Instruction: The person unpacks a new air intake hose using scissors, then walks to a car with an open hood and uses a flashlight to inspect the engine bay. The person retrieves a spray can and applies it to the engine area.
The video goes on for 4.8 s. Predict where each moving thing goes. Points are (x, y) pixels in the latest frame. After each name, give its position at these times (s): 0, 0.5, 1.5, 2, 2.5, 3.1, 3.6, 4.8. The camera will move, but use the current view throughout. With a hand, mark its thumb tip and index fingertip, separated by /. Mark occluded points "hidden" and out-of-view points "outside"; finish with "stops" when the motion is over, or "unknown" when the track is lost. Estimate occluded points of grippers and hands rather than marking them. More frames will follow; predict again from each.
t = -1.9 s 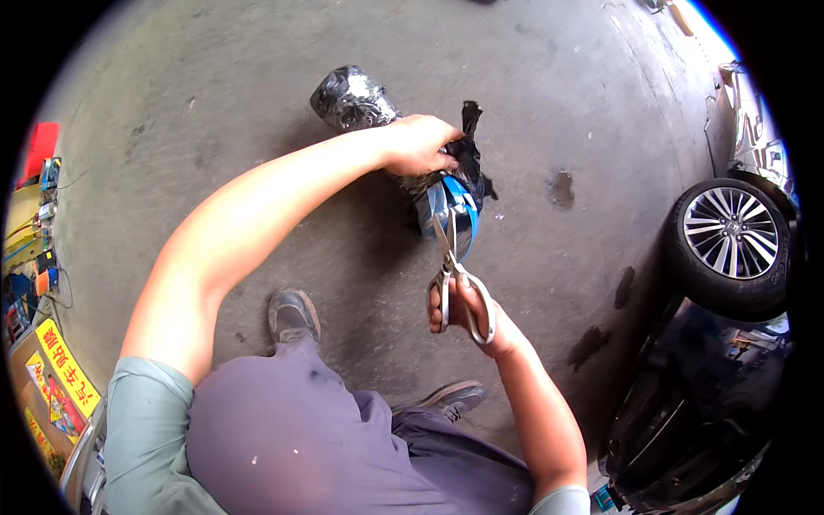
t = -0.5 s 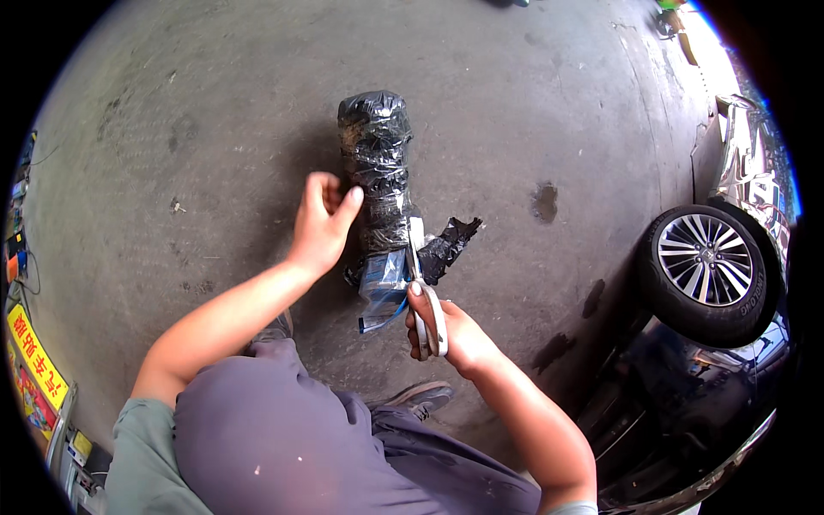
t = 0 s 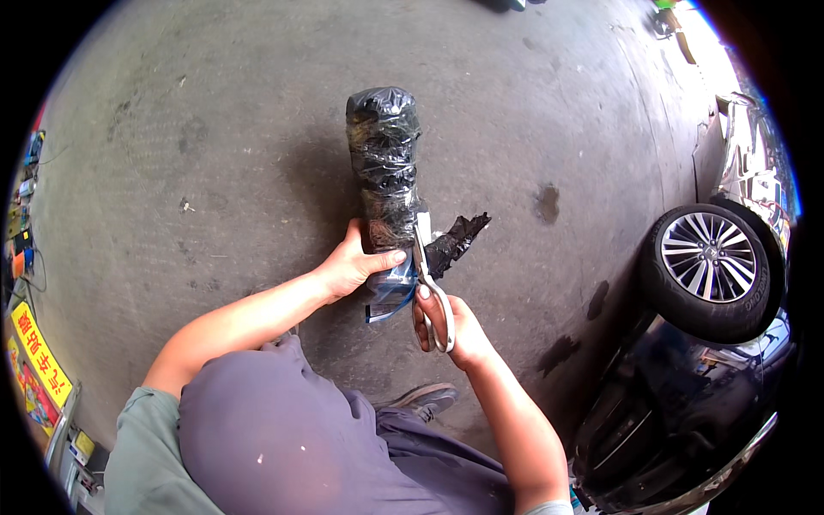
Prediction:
metal scissors: (425, 276) (423, 295) (424, 291) (424, 296) (431, 289) (422, 295) (424, 288) (417, 281)
black plastic wrapping: (386, 165) (417, 189) (421, 189) (424, 184) (418, 183) (430, 192) (426, 183) (423, 182)
clear plastic bag with blue header: (390, 286) (379, 302) (375, 303) (383, 300) (389, 305) (375, 308) (380, 308) (373, 311)
left hand: (402, 252)/(381, 222) (398, 275)/(385, 238) (396, 276)/(385, 235) (398, 257)/(403, 246) (398, 248)/(398, 242) (392, 240)/(390, 237) (392, 236)/(390, 235) (398, 250)/(399, 241)
right hand: (418, 290)/(420, 322) (429, 302)/(410, 329) (411, 307)/(411, 329) (409, 319)/(408, 340) (426, 305)/(417, 333) (421, 308)/(410, 332) (419, 298)/(415, 323) (411, 296)/(406, 322)

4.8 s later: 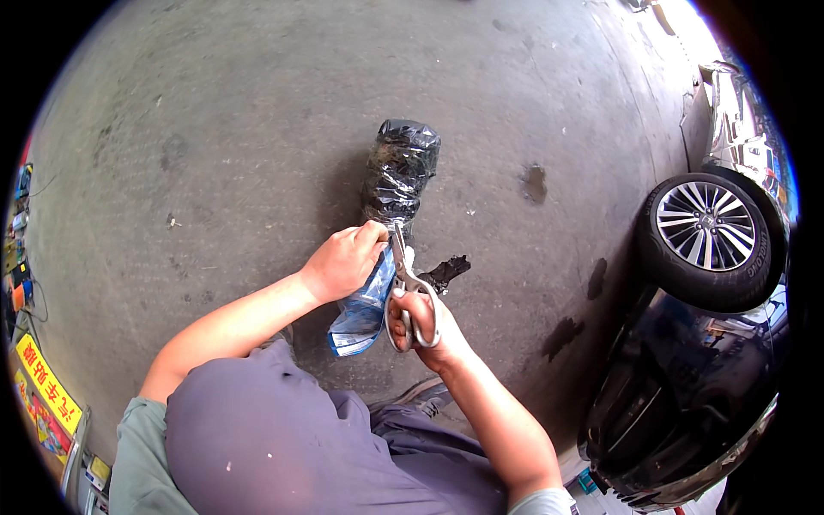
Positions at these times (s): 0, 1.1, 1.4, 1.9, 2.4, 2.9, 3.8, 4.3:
metal scissors: (403, 276) (410, 269) (421, 255) (422, 255) (410, 246) (420, 236) (405, 236) (404, 247)
black plastic wrapping: (400, 174) (415, 172) (416, 173) (392, 163) (393, 162) (389, 156) stops
clear plastic bag with blue header: (362, 309) (361, 300) (372, 301) (378, 293) stops
left hand: (382, 246)/(382, 236) (385, 231)/(382, 221) (387, 240)/(386, 231) (392, 230)/(378, 202) (386, 221)/(380, 215) (397, 219)/(386, 188) (380, 200)/(380, 192) (382, 203)/(379, 197)
right hand: (398, 291)/(396, 318) (408, 282)/(400, 310) (413, 268)/(403, 293) (419, 270)/(409, 298) (404, 258)/(397, 286) (408, 252)/(408, 283) (409, 245)/(398, 279) (385, 263)/(389, 290)

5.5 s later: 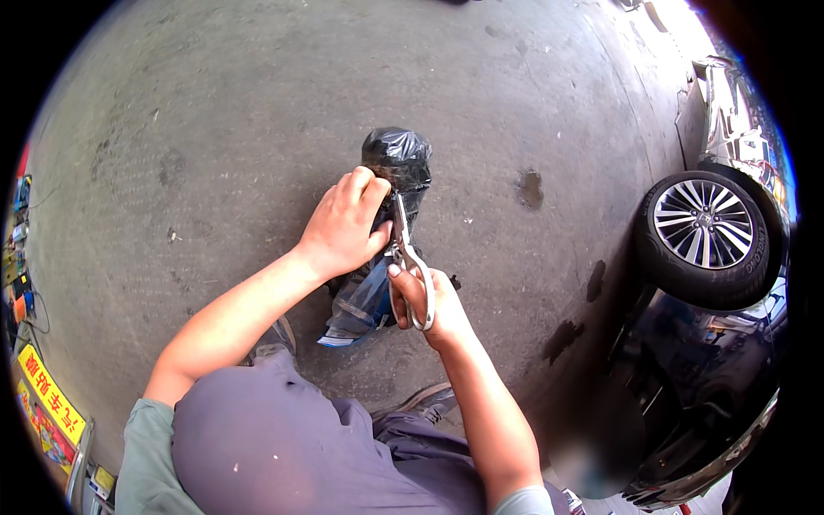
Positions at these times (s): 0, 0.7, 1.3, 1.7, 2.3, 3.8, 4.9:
metal scissors: (403, 248) (398, 257) (407, 249) (412, 251) (412, 252) (420, 262) (472, 244)
black plastic wrapping: (398, 162) (415, 170) (414, 168) (408, 165) (395, 173) (417, 178) (413, 196)
clear plastic bag with blue header: (359, 301) (342, 290) (352, 293) (369, 286) (383, 280) (377, 286) (383, 297)
left hand: (385, 221)/(385, 189) (388, 190)/(382, 185) (391, 199)/(388, 191) (387, 201)/(385, 193) (368, 218)/(363, 213) (389, 204)/(381, 199) (379, 195)/(366, 196)
right hand: (388, 268)/(399, 295) (385, 278)/(376, 302) (397, 269)/(386, 292) (390, 269)/(393, 288) (394, 272)/(399, 293) (409, 290)/(405, 301) (468, 257)/(490, 242)

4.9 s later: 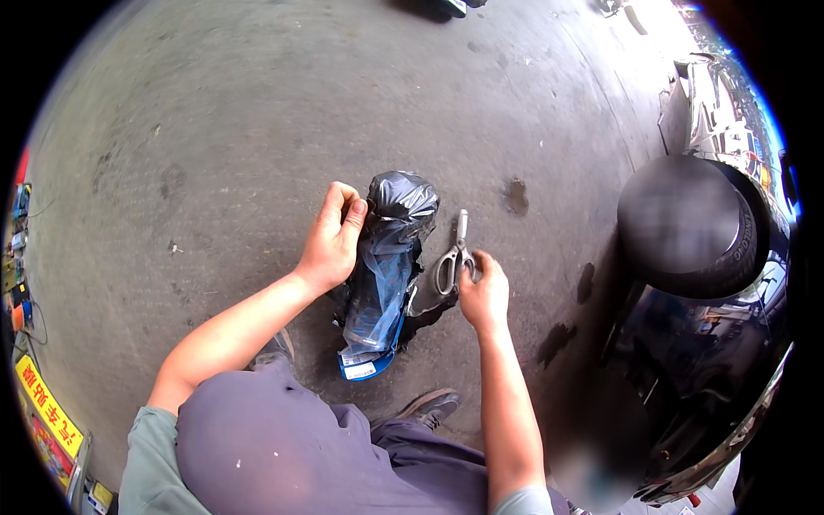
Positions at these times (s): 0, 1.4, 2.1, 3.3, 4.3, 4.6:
metal scissors: (458, 250) (458, 219) stops
black plastic wrapping: (400, 207) (360, 197) (540, 271) stops
clear plastic bag with blue header: (376, 301) (362, 296) (419, 283) (332, 213) (347, 212) (354, 208)
black ribbed air intake hose: hidden (365, 296) (453, 260) (357, 226) (367, 223) (370, 216)
left hand: (369, 205)/(357, 207) (346, 186)/(338, 180) (326, 293)/(348, 260) (348, 247)/(364, 192) (330, 251)/(355, 182) (320, 249)/(353, 183)
right hand: (456, 262)/(476, 248) (359, 259)/(400, 225) (549, 242)/(534, 238) (440, 246)/(444, 233) (438, 266)/(437, 269) (469, 240)/(467, 237)

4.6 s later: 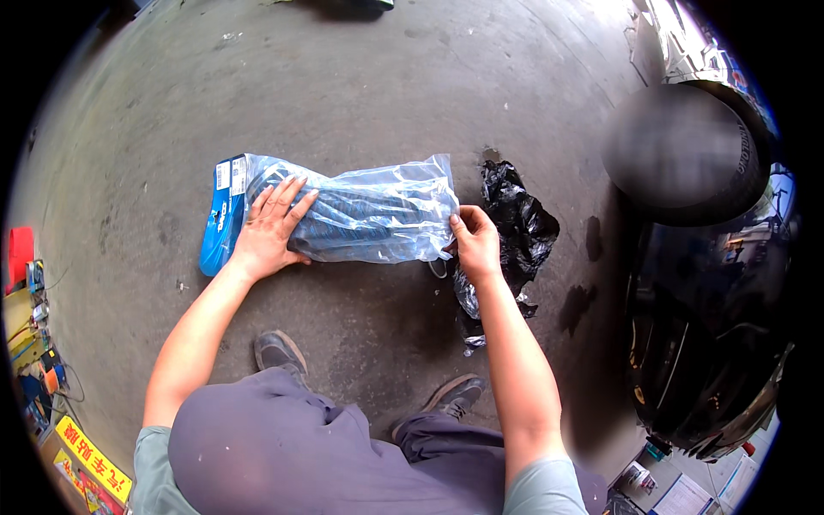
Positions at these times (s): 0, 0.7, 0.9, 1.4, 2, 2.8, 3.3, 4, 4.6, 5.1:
metal scissors: (439, 267) (448, 272) (453, 274) (451, 312) (429, 297) (431, 294) (430, 308) (449, 255) (478, 284) (473, 316)
clear plastic bag with blue header: (335, 215) (327, 210) (327, 210) (329, 211) (327, 212) (326, 207) (326, 207) (323, 217) (316, 211) (321, 216)
black ribbed air intake hose: (350, 219) (342, 216) (342, 216) (342, 216) (342, 216) (342, 216) (342, 216) (340, 228) stops
left hand: (307, 260)/(319, 191) (404, 264)/(412, 288) (411, 248)/(422, 263) (431, 254)/(438, 268) (426, 267)/(429, 281) (419, 278)/(421, 291) (423, 280)/(420, 286) (412, 301)/(407, 306) (375, 305)/(359, 340) (267, 163)/(239, 134)
right hand: (450, 219)/(449, 217) (451, 264)/(467, 249) (453, 278)/(468, 272) (449, 329)/(434, 329) (422, 299)/(415, 320) (425, 285)/(417, 311) (426, 299)/(416, 318) (455, 241)/(440, 269) (471, 306)/(488, 306) (405, 298)/(411, 282)

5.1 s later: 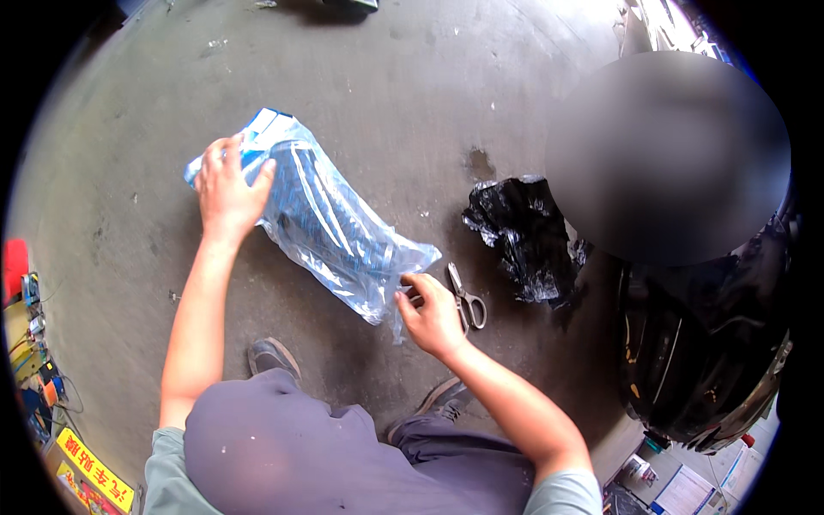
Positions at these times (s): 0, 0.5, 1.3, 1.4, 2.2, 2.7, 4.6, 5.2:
clear plastic bag with blue header: (315, 216) (309, 218) (401, 230) (402, 232) (398, 290) (176, 200) (158, 187) (158, 187)
black ribbed air intake hose: (330, 229) (325, 227) (420, 252) (419, 256) (522, 309) (524, 330) (491, 293) (492, 297)
left hand: (264, 162)/(238, 134) (256, 170)/(254, 160) (301, 192)/(294, 171) (312, 195)/(309, 166) (403, 267)/(401, 260) (166, 203)/(163, 146) (506, 143)/(478, 134) (466, 242)/(477, 239)
right hand: (398, 295)/(404, 280) (362, 298)/(375, 271) (505, 308)/(507, 317) (499, 312)/(503, 317) (580, 326)/(582, 321) (596, 332)/(589, 333) (512, 370)/(500, 319) (521, 349)/(501, 321)

